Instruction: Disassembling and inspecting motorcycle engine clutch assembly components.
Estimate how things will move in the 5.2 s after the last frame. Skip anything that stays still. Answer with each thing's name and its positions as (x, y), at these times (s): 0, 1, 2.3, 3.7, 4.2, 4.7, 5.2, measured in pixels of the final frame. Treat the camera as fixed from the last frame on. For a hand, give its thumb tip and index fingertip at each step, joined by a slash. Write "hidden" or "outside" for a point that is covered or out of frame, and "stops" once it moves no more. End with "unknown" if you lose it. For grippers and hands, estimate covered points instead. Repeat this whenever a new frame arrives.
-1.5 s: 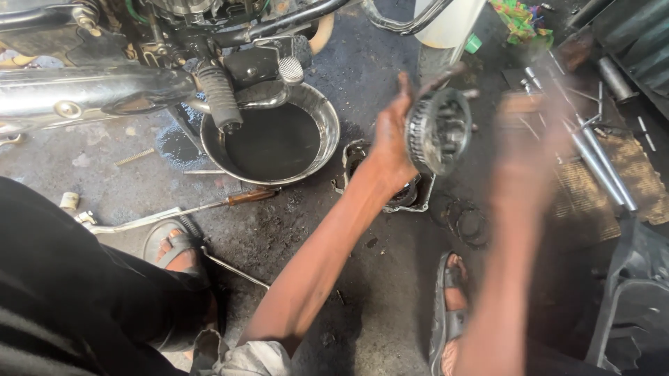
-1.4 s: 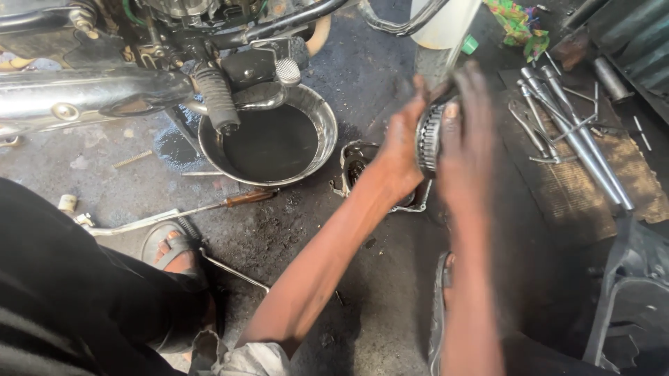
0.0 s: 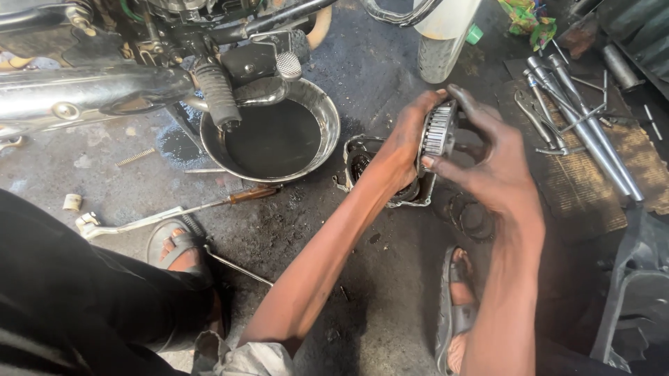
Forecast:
splined metal clutch hub: (440, 134) (453, 122) (448, 123) (433, 114) (422, 113) (425, 115) (441, 119)
round metal clutch pressure plate: (424, 138) (430, 127) (406, 127) hidden hidden (392, 115) (425, 115)
left hand: (438, 93)/(457, 107) (442, 84)/(467, 90) (403, 90)/(434, 86) (388, 88)/(437, 52) (381, 77)/(428, 44) (391, 66)/(440, 48) (431, 67)/(462, 51)
right hand: (428, 167)/(451, 91) (427, 160)/(464, 78) (424, 172)/(482, 78) (385, 127)/(482, 104) (391, 157)/(476, 72) (397, 163)/(465, 70) (427, 158)/(464, 70)

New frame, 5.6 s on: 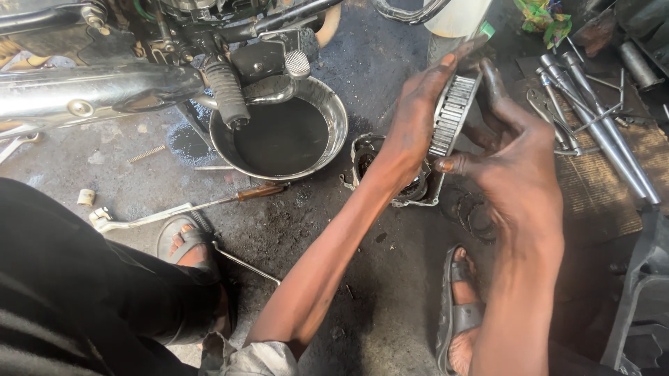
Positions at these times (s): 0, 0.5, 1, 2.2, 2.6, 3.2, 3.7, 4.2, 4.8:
splined metal clutch hub: (455, 113) (458, 116) (522, 120) (436, 144) (473, 133) (458, 168) (429, 172) (419, 183) (419, 183)
round metal clutch pressure plate: (438, 109) (436, 109) hidden (406, 152) (406, 146) (391, 133) (395, 129) (397, 124) (402, 109)
left hand: (449, 58)/(480, 41) (438, 70)/(466, 53) (419, 96)/(468, 83) (414, 118)/(426, 123) (408, 111)/(420, 105) (373, 91)/(414, 90) (373, 85)/(424, 81) (375, 79)/(427, 74) (383, 69)/(434, 53)
right hand: (439, 150)/(471, 65) (438, 155)/(470, 66) (463, 105)/(489, 67) (404, 155)/(423, 117) (428, 145)/(446, 101) (461, 159)/(444, 149) (444, 165)/(425, 157) (440, 161)/(458, 148) (412, 138)/(426, 106)

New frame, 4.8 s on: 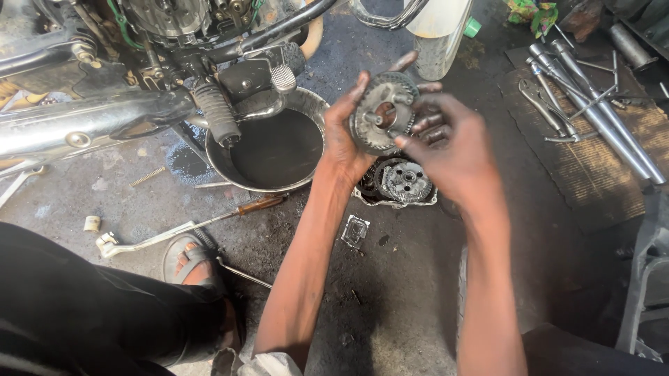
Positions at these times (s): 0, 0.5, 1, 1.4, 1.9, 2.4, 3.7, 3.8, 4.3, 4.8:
round metal clutch pressure plate: (385, 114) (393, 120) (391, 136) (403, 135) (411, 133) (408, 164) (382, 180) stops
left hand: (360, 77)/(411, 56) (393, 84)/(424, 69) (402, 91)/(400, 72) (393, 118)/(390, 94) (395, 124)/(394, 102) (385, 163)/(389, 144) (295, 144)/(300, 146) (298, 151)/(292, 150) (285, 151)/(280, 144) (290, 152)/(285, 146)
right hand: (398, 141)/(409, 108) (389, 133)/(412, 105) (392, 128)/(394, 124) (443, 129)/(429, 118) (423, 143)/(426, 122) (427, 167)/(426, 147) (421, 174)/(419, 166) stops

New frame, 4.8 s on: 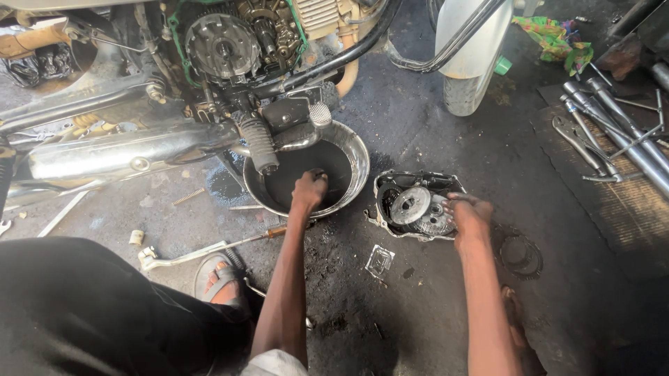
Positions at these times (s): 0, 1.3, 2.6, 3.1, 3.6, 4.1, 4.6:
round metal clutch pressure plate: (410, 206) (409, 202) (418, 201) (423, 196) stops
bunch of steel clutch rings: hidden hidden (386, 182) (406, 178) (411, 181) (414, 179) (421, 189)
left hand: (324, 176)/(319, 170) (379, 207)/(370, 206) (373, 176)/(370, 178) (383, 168)/(372, 161) (380, 167)/(379, 165) (382, 167)/(380, 163) (392, 172)/(394, 175)
right hand: (451, 206)/(448, 196) (432, 210)/(429, 202) (412, 199)/(418, 190) (422, 190)/(421, 185) (445, 187)/(441, 179) (449, 181)/(446, 176) (450, 178)/(451, 175)

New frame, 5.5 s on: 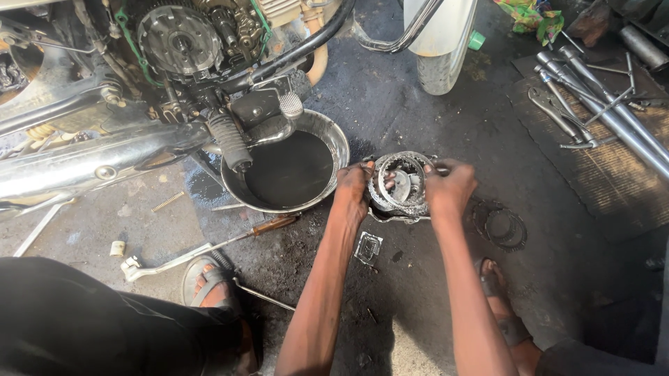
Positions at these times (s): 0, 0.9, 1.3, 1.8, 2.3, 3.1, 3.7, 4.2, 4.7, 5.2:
bunch of steel clutch rings: (401, 182) (404, 188) (404, 190) (405, 187) (407, 184) (391, 187) (389, 181) (365, 183) stops
left hand: (369, 164)/(365, 166) (379, 179)/(384, 169) (378, 175)/(382, 178) (388, 184)/(384, 178) (393, 177)/(390, 173) (374, 167)/(379, 171) (375, 182)/(367, 175) (366, 184)/(366, 184) stops
right hand: (430, 168)/(436, 164) (427, 174)/(430, 169) (423, 175)/(428, 165) (417, 175)/(424, 165) (407, 173)/(424, 160) (408, 187)/(408, 177) (431, 182)/(433, 171) (469, 229)/(488, 229) (466, 238)/(470, 229) (460, 246)/(469, 234)

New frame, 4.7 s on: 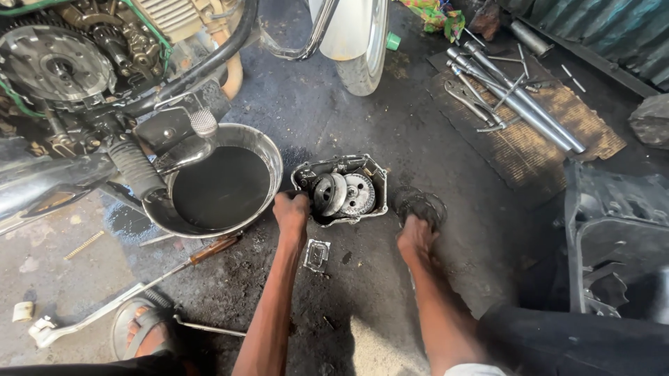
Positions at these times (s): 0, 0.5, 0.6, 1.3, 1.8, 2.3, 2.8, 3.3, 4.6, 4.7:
bunch of steel clutch rings: (301, 196) (301, 197) (300, 197) (302, 197) (302, 198) (321, 190) (345, 149) (325, 151) (326, 159) (332, 166)
bunch of dark clutch friction rings: (420, 210) (419, 215) (420, 214) (421, 206) (404, 203) (405, 192) (362, 163) (333, 148) (339, 163) (343, 165)
left hand: (302, 196)/(299, 193) (302, 197)/(301, 195) (303, 197)/(302, 195) (303, 198)/(302, 196) (305, 200)/(306, 199) (324, 193)/(322, 188) (359, 145)/(348, 144) (332, 143)/(334, 142) (324, 160)/(320, 152) (326, 156)/(320, 150)
right hand: (406, 230)/(408, 221) (401, 239)/(407, 226) (401, 236)/(408, 226) (413, 226)/(420, 217) (402, 227)/(405, 215) (412, 190)/(414, 197) (368, 162)/(365, 146) (360, 157)/(354, 142) (346, 167)/(349, 146) (352, 165)/(353, 142)

